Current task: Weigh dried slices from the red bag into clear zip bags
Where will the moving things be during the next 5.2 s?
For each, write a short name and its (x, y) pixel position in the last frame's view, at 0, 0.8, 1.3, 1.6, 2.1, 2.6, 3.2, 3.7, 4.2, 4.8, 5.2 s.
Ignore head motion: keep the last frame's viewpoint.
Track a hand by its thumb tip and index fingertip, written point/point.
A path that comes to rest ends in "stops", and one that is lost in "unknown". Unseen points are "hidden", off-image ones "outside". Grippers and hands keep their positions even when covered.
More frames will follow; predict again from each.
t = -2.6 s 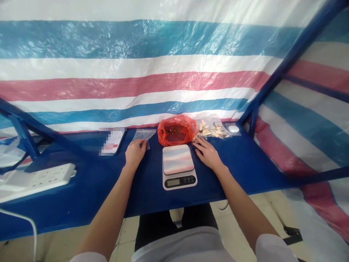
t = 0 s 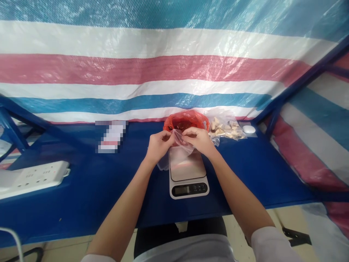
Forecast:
clear zip bag: (174, 149) (174, 147) (173, 145) (172, 146) (171, 145) (171, 139) (166, 137) (168, 133) (168, 134) (167, 139) (167, 137)
left hand: (175, 135)/(173, 141) (193, 156)/(174, 121) (188, 148)/(175, 123) (190, 151)/(173, 121) (188, 151)/(173, 122) (182, 140)/(173, 125) (175, 141)/(165, 125) (177, 136)/(167, 121) (179, 135)/(169, 120) (181, 140)/(171, 123) (178, 140)/(167, 122)
right hand: (183, 137)/(182, 136) (181, 135)/(180, 130) (186, 133)/(183, 130) (177, 141)/(175, 145) (176, 140)/(173, 140) (188, 125)/(184, 126) (181, 127)/(179, 127) (182, 123)/(181, 125) (183, 121)/(180, 122) (173, 131)/(169, 134) (176, 128)/(171, 128)

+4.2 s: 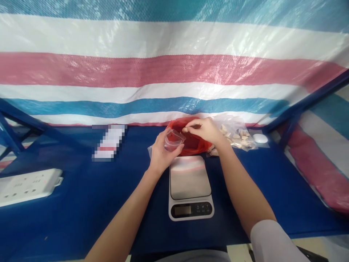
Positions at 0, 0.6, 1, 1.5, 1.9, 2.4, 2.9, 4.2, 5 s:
clear zip bag: (170, 143) (169, 149) (169, 147) (165, 142) (164, 144) (163, 144) (167, 143) (163, 149) (173, 150)
dark dried slice: hidden hidden hidden hidden (176, 133) (179, 129) (186, 128) hidden hidden
left hand: (182, 144)/(172, 128) (184, 151)/(174, 132) (181, 150)/(170, 130) (174, 148)/(162, 129) (173, 148)/(161, 130) (172, 148)/(161, 130) (175, 150)/(164, 130) (178, 153)/(163, 128) (181, 162)/(171, 130)
right hand: (187, 128)/(184, 129) (176, 142)/(170, 145) (179, 138)/(173, 138) (184, 133)/(180, 132) (178, 133)/(179, 133) (183, 129)/(180, 129) (192, 126)/(187, 125) (169, 144)/(163, 145) (186, 153)/(182, 155)

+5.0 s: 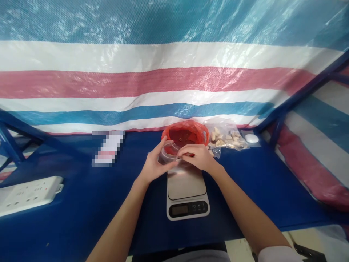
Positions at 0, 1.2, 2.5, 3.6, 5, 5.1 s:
clear zip bag: (170, 154) (170, 154) (191, 169) (189, 166) (192, 169) (192, 171)
left hand: (177, 164)/(167, 135) (181, 170)/(161, 136) (179, 178)/(176, 157) (163, 172)/(162, 158) (174, 175)/(176, 163) (178, 177)/(181, 166)
right hand: (181, 155)/(177, 157) (180, 153)/(175, 154) (212, 168)/(209, 168) (215, 167)/(210, 157) (219, 168)/(213, 158) (215, 171)/(212, 158)

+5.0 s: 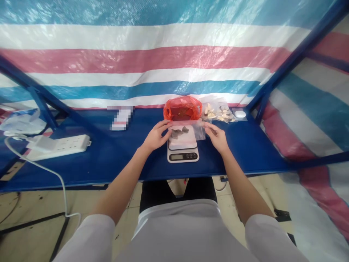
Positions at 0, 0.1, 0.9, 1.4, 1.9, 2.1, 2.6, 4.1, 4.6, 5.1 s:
clear zip bag: (185, 132) (186, 133) (182, 118) (176, 124) (181, 128) (181, 128) (182, 131) (181, 133) (180, 134) (181, 136)
left hand: (171, 132)/(173, 126) (174, 134)/(177, 128) (177, 116)/(179, 108) (174, 106)/(174, 110) (173, 109)/(172, 115) (174, 109)/(174, 115) (174, 114)/(174, 117) (176, 118)/(175, 120) (177, 118)/(177, 119) (179, 120)/(178, 120)
right hand: (205, 129)/(202, 124) (202, 130)/(201, 123) (193, 118)/(189, 113) (188, 112)/(185, 105) (191, 111)/(190, 113) (191, 112)/(191, 114) (191, 113)/(190, 118) (186, 116)/(187, 121) (187, 117)/(186, 123) (186, 119)/(186, 122)

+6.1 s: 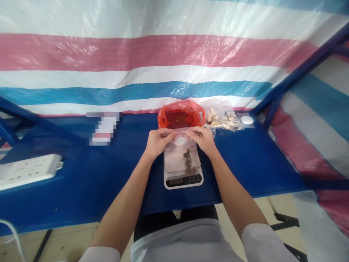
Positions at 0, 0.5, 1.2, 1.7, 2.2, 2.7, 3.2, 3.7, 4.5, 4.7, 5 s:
clear zip bag: (182, 154) (181, 152) (181, 152) (182, 152) (182, 152) (181, 151) (180, 152) (178, 154) (189, 134) (200, 130) (223, 110)
left hand: (179, 134)/(177, 135) (176, 132)/(175, 133) (176, 133)/(176, 135) (173, 131)/(173, 133) (177, 133)/(177, 133) (175, 131)/(174, 132) (176, 133)/(175, 133) (177, 134)/(176, 134) (179, 118)/(180, 123) (193, 108)/(191, 112) (212, 111)/(211, 105)
right hand: (186, 132)/(184, 133) (187, 131)/(186, 133) (184, 133)/(184, 135) (184, 133)/(185, 134) (184, 133)/(184, 134) (187, 131)/(185, 132) (187, 131)/(185, 136) (185, 132)/(182, 136) (201, 129)/(196, 129) (210, 132)/(206, 128) (228, 112)/(225, 113)

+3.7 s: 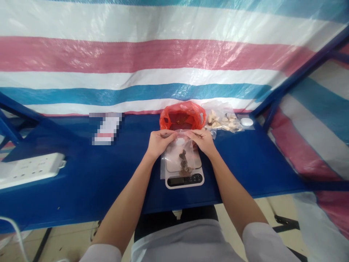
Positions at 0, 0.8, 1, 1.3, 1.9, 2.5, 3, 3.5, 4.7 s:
clear zip bag: (179, 154) (191, 134) (201, 130) (223, 111) (219, 110) (220, 110) (221, 116) stops
left hand: (178, 134)/(177, 134) (181, 118)/(181, 123) (194, 109)/(193, 113) (213, 112)/(212, 107) (217, 131)/(221, 124) (217, 132)/(220, 126) (160, 143)/(161, 135) (157, 151)/(155, 139) (156, 150)/(155, 140)
right hand: (187, 132)/(183, 136) (202, 129)/(197, 129) (211, 132)/(207, 128) (228, 113)/(225, 114) (232, 105)/(231, 99) (224, 116)/(221, 111) (207, 147)/(202, 142) (205, 150)/(202, 141) (210, 146)/(207, 138)

